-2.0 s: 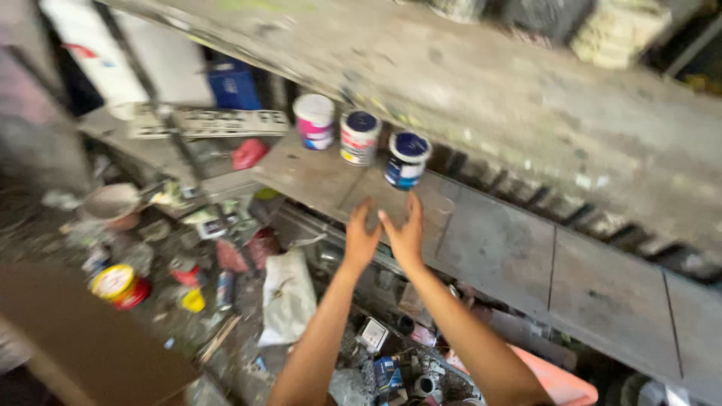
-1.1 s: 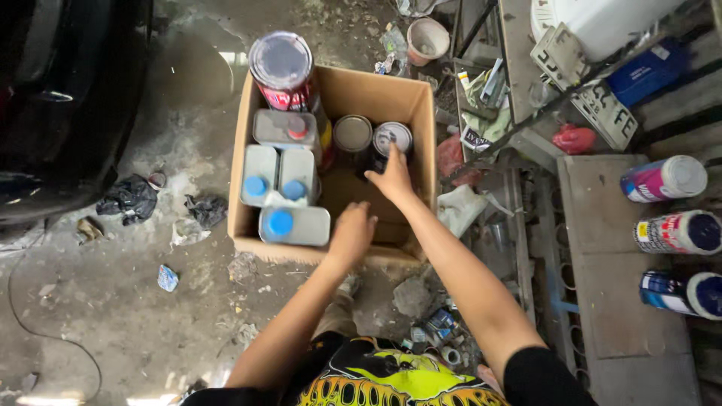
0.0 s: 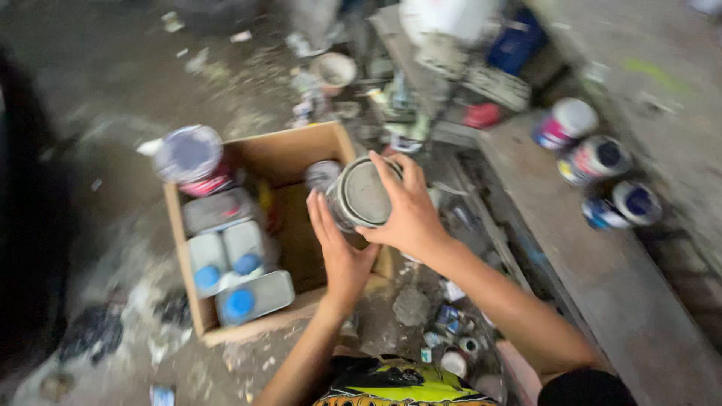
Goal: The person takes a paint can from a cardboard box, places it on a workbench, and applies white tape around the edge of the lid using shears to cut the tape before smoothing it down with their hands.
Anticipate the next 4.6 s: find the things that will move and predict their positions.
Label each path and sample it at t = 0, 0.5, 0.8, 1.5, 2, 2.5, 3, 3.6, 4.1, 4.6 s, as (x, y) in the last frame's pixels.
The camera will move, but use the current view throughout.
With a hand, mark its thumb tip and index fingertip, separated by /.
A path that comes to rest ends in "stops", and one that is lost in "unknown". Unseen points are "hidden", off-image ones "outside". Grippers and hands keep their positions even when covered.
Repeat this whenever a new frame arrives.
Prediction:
paint-streaked metal can with grey lid: (363, 194) outside outside outside outside stops
left hand: (378, 236)/(322, 197) outside outside outside outside outside outside outside outside outside
right hand: (362, 232)/(375, 153) outside outside outside outside outside outside outside outside outside

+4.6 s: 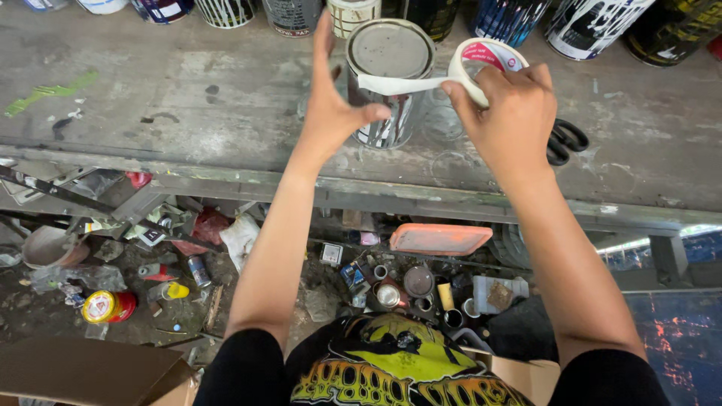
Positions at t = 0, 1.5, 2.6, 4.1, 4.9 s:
roll of white masking tape: (487, 71) (481, 41) (479, 36) (465, 31) (454, 79)
left hand: (390, 112)/(327, 21) (376, 84)/outside (382, 90)/outside (379, 94)/outside (394, 90)/outside
right hand: (449, 90)/(478, 97) (447, 66)/(465, 53) (440, 74)/(470, 72) (428, 71)/(462, 66) (440, 126)/(463, 102)

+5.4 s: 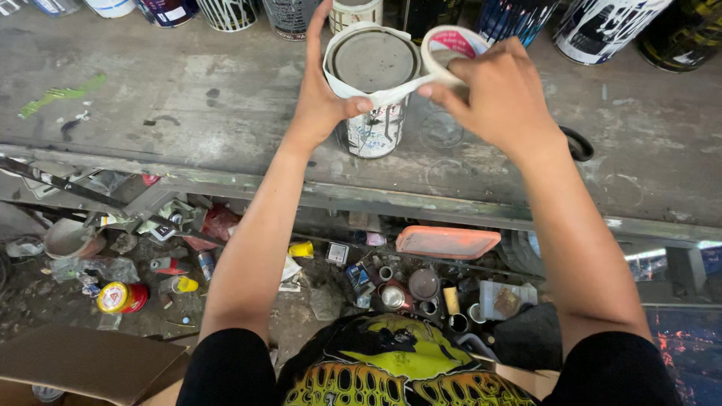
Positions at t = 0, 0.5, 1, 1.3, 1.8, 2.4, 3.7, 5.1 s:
paint-streaked metal can with grey lid: (371, 90) (373, 85) (368, 90) (365, 91) (366, 84) (376, 78) (388, 94) (388, 94)
roll of white masking tape: (456, 58) (465, 46) (472, 66) (460, 43) (465, 48) (487, 28) (511, 23) (524, 23)
black-handled shears: (573, 143) (573, 143) (573, 143) (573, 143) (573, 143) (573, 143) (567, 119) (699, 52)
left hand: (374, 110)/(324, 9) (395, 118)/(298, 17) (387, 112)/(305, 10) (361, 111)/(326, 9) (381, 118)/(313, 15) (387, 102)/(338, 0) (495, 21)/(480, 9) (517, 1)/(510, 6)
right hand: (423, 95)/(465, 92) (423, 80)/(457, 83) (434, 118)/(464, 99) (421, 86)/(457, 76) (419, 79)/(441, 67) (436, 75)/(462, 68) (576, 154)/(597, 121) (617, 99)/(665, 24)

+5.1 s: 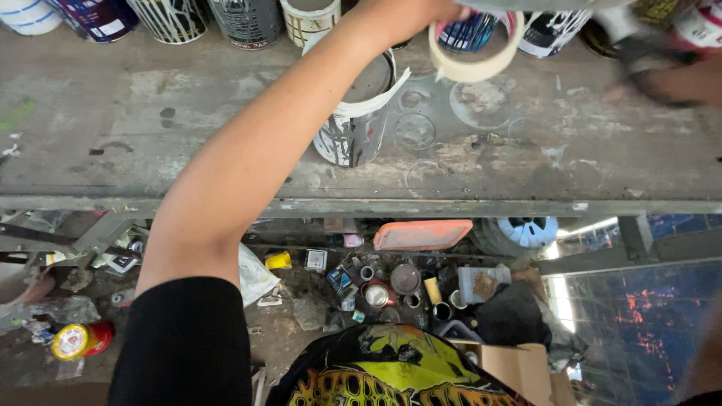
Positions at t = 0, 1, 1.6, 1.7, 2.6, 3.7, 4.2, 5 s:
paint-streaked metal can with grey lid: (354, 108) (354, 108) (350, 104) (356, 107) (354, 108) (345, 110) (340, 120) (341, 115)
roll of white masking tape: (475, 41) (494, 122) stops
black-handled shears: (637, 56) (474, 113) (462, 131) (462, 139) stops
right hand: (568, 99)/(604, 26) (492, 138)/(502, 115) (477, 133)/(493, 118) (445, 121)/(455, 105) (396, 125)/(405, 119) (401, 98)/(403, 71) (371, 151)/(380, 128) (352, 124)/(356, 113)

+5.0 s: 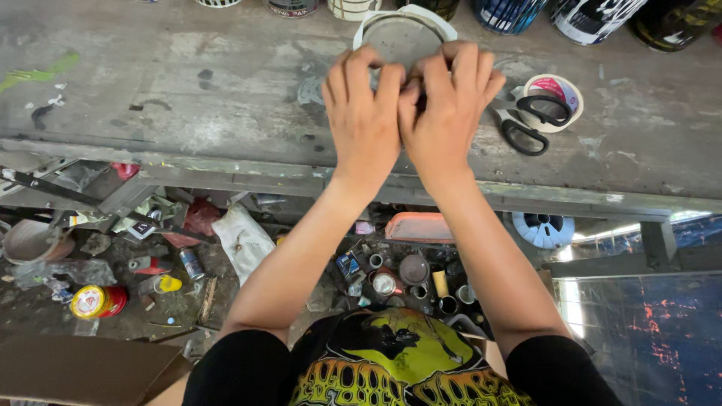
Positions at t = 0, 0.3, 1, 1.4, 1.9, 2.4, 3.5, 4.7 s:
paint-streaked metal can with grey lid: (400, 74) (404, 70) (418, 69) (418, 61) (412, 66) (408, 64) (406, 61) (404, 67)
left hand: (405, 87)/(398, 70) (422, 109)/(395, 72) (425, 104)/(427, 77) (429, 86)/(426, 64) (412, 98)/(381, 52) (411, 101)/(410, 74) (407, 93)/(399, 64) (404, 88)/(370, 54)
right hand: (410, 86)/(417, 74) (448, 82)/(467, 43) (437, 90)/(443, 82) (438, 77)/(444, 66) (448, 85)/(461, 52) (422, 89)/(429, 80) (433, 97)/(444, 77) (445, 86)/(456, 62)

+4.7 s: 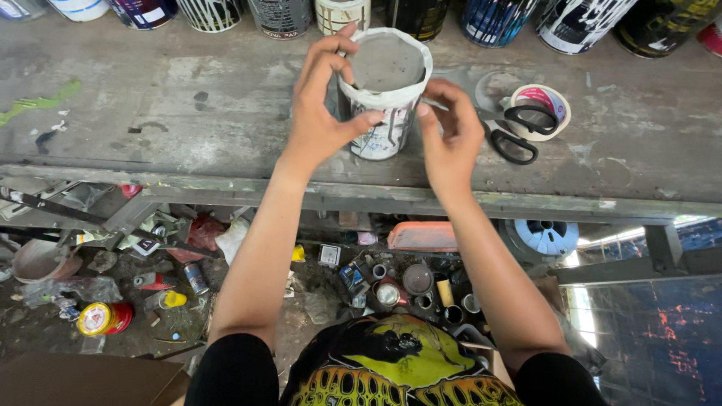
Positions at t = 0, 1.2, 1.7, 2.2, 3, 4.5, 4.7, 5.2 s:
paint-streaked metal can with grey lid: (382, 92) (375, 92) (369, 91) (370, 89) (369, 99) (261, 317) (281, 296) (337, 150)
left hand: (383, 112)/(349, 82) (384, 114)/(355, 92) (389, 116)/(382, 90) (403, 115)/(381, 92) (333, 63)/(340, 38) (259, 356)/(217, 307) (278, 326)/(246, 282) (332, 170)/(312, 139)
right hand: (423, 108)/(433, 86) (419, 109)/(426, 90) (398, 103)/(403, 92) (421, 90)/(421, 84) (407, 61)/(407, 32) (265, 353)/(280, 276) (283, 326)/(302, 261) (336, 173)/(357, 132)

